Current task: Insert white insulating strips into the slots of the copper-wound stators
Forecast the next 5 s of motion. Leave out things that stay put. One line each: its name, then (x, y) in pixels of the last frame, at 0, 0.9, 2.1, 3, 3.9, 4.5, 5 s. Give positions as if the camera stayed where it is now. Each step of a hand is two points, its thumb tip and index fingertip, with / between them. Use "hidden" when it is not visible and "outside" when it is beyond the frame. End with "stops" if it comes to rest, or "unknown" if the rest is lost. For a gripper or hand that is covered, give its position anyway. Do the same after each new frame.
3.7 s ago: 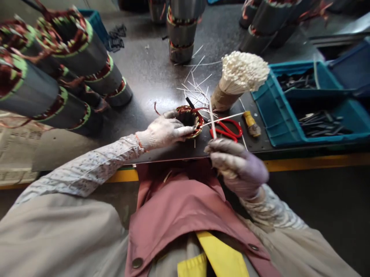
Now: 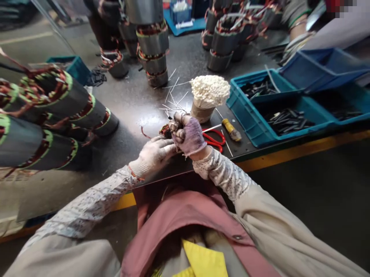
copper-wound stator with black lead: (172, 134) (170, 143) (174, 141) (171, 140) (166, 140) (171, 145) (170, 146)
red-handled scissors: (213, 139) (213, 139) (213, 139) (213, 139) (213, 139) (209, 148) (201, 167)
white insulating strip: hidden hidden (184, 166) (181, 157) (182, 167) (183, 178) (183, 178)
left hand: (172, 153)/(178, 150) (163, 158)/(170, 150) (174, 156)/(177, 146) (174, 153)/(178, 151) (175, 157)/(178, 152) (171, 160)/(174, 147) (172, 163)/(172, 150)

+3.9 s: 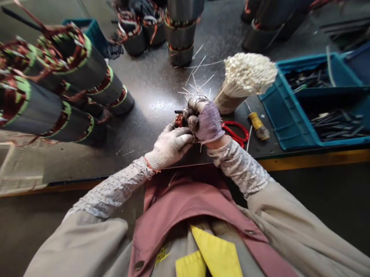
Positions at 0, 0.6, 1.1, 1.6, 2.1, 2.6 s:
copper-wound stator with black lead: (185, 125) (188, 133) (188, 134) (187, 134) (185, 133) (167, 136)
red-handled scissors: (233, 132) (228, 140) (217, 159) (223, 153) (220, 140) hidden
white insulating strip: (200, 157) (203, 170) (203, 170) hidden hidden hidden
left hand: (192, 145)/(195, 141) (186, 148)/(191, 135) (187, 151)/(189, 138) (185, 150)/(188, 139) (179, 148)/(186, 139) (159, 152)/(164, 141)

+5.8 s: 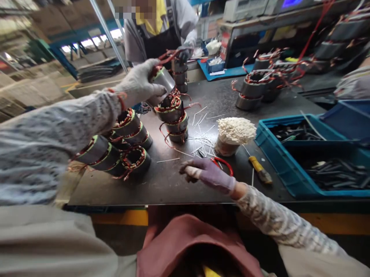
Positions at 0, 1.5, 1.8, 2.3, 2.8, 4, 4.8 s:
copper-wound stator with red leads: hidden (186, 174) (188, 174) (188, 175) (193, 171) (194, 171) (192, 170)
white insulating strip: hidden hidden hidden hidden (208, 189) (197, 185) (200, 185)
right hand: (182, 170)/(180, 171) (241, 149)/(244, 143) (222, 131)/(228, 130) (229, 128)/(236, 125) (215, 221)/(216, 223) (204, 197)/(200, 194) (197, 187)/(199, 192)

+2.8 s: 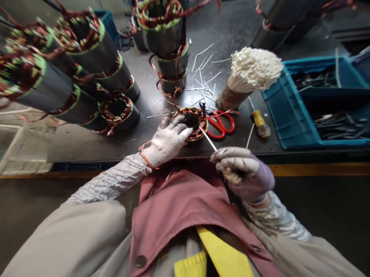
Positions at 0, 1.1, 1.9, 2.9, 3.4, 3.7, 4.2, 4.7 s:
white insulating strip: (209, 140) (196, 138) (198, 137) (200, 140) (197, 134) (198, 118) (242, 124) (242, 124)
left hand: (185, 139)/(192, 131) (190, 134)/(190, 110) (194, 132)/(200, 134) (195, 133)/(200, 134) (194, 139)/(196, 118) (193, 141)/(196, 123) (177, 136)/(183, 135) (175, 133)/(187, 135)
right hand: (215, 169)/(217, 171) (202, 149)/(199, 145) (195, 140)/(197, 144) (194, 137)/(194, 141) (208, 141)/(207, 150) (218, 91)/(212, 111) (197, 138)/(191, 134) (239, 81)/(242, 84)

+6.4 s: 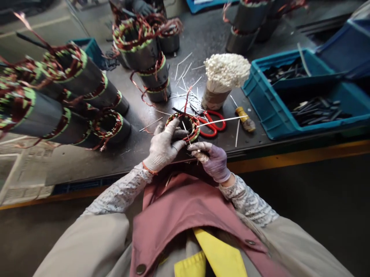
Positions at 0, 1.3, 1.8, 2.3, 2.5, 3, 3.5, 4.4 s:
white insulating strip: (187, 134) (189, 147) (193, 153) (217, 113) stops
left hand: (180, 141)/(179, 117) (187, 142)/(193, 139) (186, 140)/(194, 135) (171, 138)/(183, 134) (169, 136)/(179, 138) (168, 144)/(181, 138) (176, 141)/(186, 134) (180, 140)/(181, 118)
right hand: (191, 151)/(189, 148) (185, 144)/(187, 149) (195, 166)/(197, 170) (202, 122)/(198, 122) (199, 141)/(193, 132) (224, 68)/(226, 69) unknown

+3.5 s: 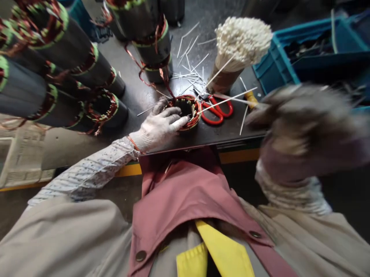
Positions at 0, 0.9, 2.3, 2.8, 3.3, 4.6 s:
copper-wound stator with red leads: (183, 113) (184, 112) (182, 109) (183, 110) (184, 110) (175, 120)
red-handled scissors: (213, 108) (213, 108) (213, 108) (213, 108) (213, 108) (215, 136)
white insulating strip: hidden (185, 123) (194, 127) (193, 121) (200, 132) hidden
left hand: (177, 127)/(188, 120) (182, 126)/(183, 102) (187, 125)/(193, 123) (186, 129)/(190, 127) (177, 131)/(185, 120) (171, 137)/(175, 131)

